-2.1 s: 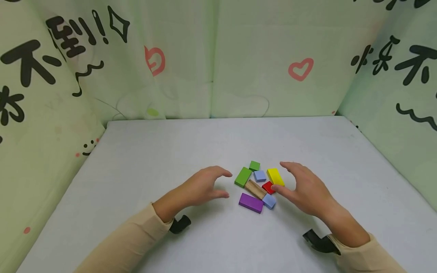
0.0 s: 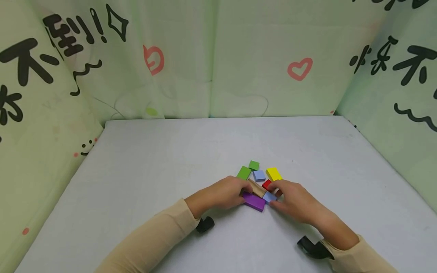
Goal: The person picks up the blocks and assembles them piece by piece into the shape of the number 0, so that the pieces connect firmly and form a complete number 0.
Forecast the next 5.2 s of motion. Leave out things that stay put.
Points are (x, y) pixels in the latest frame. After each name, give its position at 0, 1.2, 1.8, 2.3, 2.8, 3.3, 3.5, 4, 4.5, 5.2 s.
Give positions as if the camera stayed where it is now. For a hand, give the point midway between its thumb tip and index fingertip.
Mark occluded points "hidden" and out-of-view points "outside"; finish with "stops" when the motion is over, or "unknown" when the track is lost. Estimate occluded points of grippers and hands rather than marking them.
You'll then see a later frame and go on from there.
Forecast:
purple rectangular block: (253, 202) (258, 198) (266, 196) (272, 193) (271, 195) (272, 200) (273, 202) (279, 209) (281, 211) (287, 214)
light blue square block: (270, 198) (273, 194) (279, 191) (286, 189) (289, 191) (293, 196) (294, 197) (296, 200) (298, 200) (300, 200)
red square block: (267, 184) (270, 182) (276, 179) (282, 176) stops
natural wood rectangular block: (257, 188) (261, 185) (267, 181) (273, 178) stops
green rectangular block: (243, 174) (244, 169) (248, 163) stops
left hand: (254, 196) (258, 193) (266, 190) (271, 188) (270, 192) (271, 198) (271, 200) (276, 209) (278, 210) (283, 214)
right hand: (273, 197) (276, 193) (282, 190) (288, 188) (291, 191) (295, 195) (296, 196) (299, 198) (302, 197) (303, 199)

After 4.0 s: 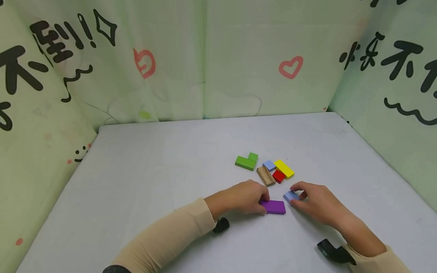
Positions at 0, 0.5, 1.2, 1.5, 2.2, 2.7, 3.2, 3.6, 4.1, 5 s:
purple rectangular block: (274, 207) (276, 209) (282, 212) (283, 212) (286, 212) (288, 212) stops
left hand: (271, 207) (273, 208) (279, 212) (280, 212) (283, 213) (285, 213) (285, 212) stops

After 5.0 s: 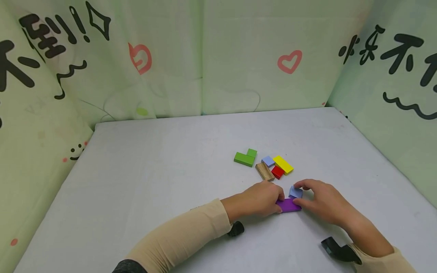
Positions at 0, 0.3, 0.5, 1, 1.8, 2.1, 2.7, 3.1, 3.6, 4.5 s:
left hand: (286, 205) (286, 205) (286, 205) (285, 205) (283, 173) (284, 171) stops

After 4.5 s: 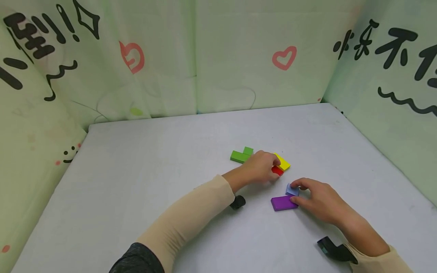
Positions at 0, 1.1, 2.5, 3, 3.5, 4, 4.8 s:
red square block: (277, 171) (269, 182) (268, 189) (267, 190) (268, 192) stops
left hand: (283, 170) (276, 181) (274, 188) (273, 190) stops

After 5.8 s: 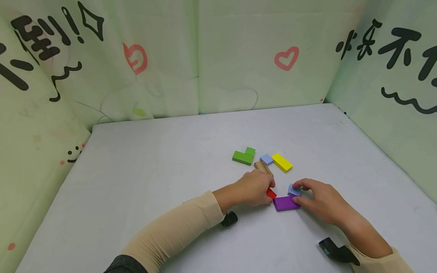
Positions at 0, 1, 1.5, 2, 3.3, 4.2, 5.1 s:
natural wood rectangular block: (264, 168) (264, 168) (264, 168) (265, 170) (266, 171) (262, 173) (259, 177)
left hand: (277, 193) (277, 182) (270, 175) (267, 170) (267, 170) (260, 172) (259, 175)

